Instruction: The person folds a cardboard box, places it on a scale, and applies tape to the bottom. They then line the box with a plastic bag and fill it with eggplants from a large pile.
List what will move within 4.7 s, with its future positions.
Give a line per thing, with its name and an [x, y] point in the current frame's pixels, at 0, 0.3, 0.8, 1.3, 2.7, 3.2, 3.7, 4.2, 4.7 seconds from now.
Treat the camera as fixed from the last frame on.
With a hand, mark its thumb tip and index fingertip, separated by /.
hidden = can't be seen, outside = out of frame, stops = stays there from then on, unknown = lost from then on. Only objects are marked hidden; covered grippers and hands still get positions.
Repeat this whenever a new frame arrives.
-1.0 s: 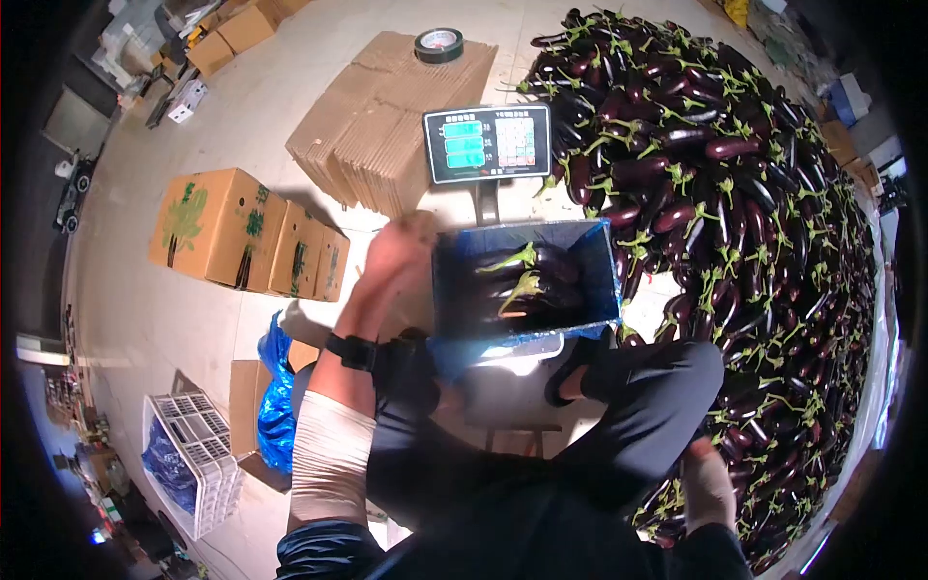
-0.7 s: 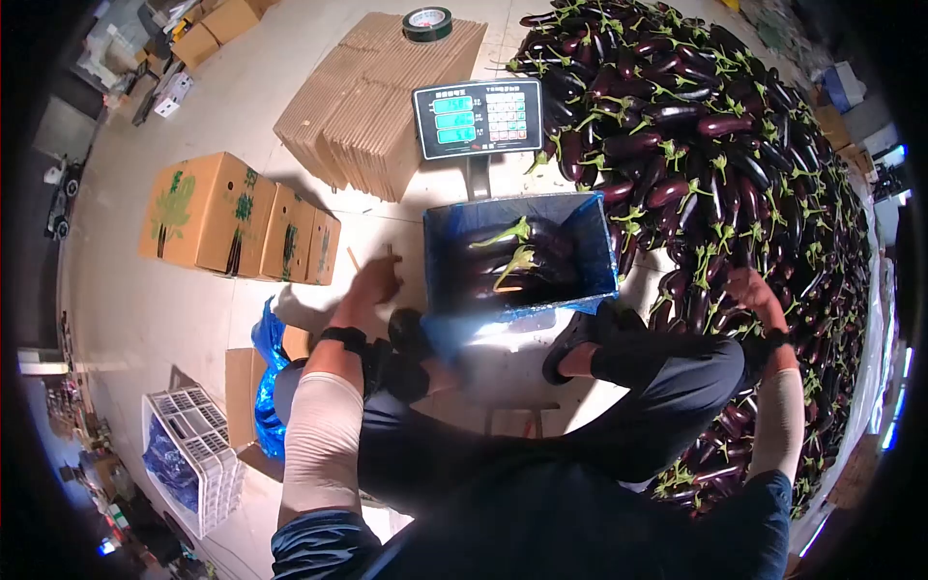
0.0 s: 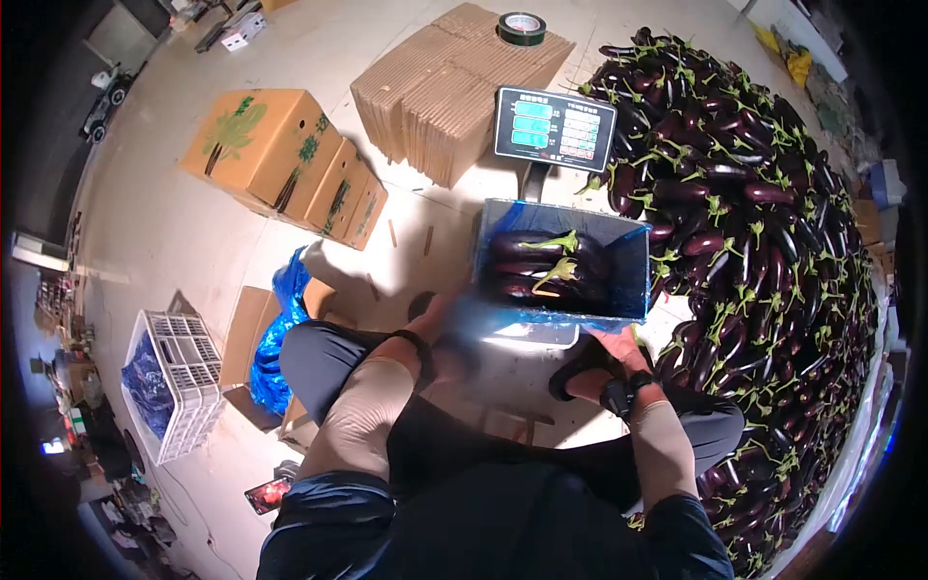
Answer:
blue plastic liner bag: [560, 275] [562, 299] [574, 297] [577, 289] [571, 248] [571, 248] [579, 243] [586, 230] [554, 228]
left hand: [471, 309]/[474, 291] [489, 310]/[485, 271] [466, 307]/[475, 279] [459, 268]/[469, 268] [512, 193]/[508, 157] [474, 294]/[460, 281] [522, 211]/[511, 218] [577, 249]/[577, 228] [603, 304]/[605, 261]
right hand: [587, 325]/[593, 309] [618, 322]/[618, 313] [659, 319]/[651, 304] [649, 313]/[641, 308] [707, 198]/[709, 181] [667, 249]/[667, 233] [659, 253]/[661, 237] [640, 230]/[634, 231] [590, 278]/[585, 276]

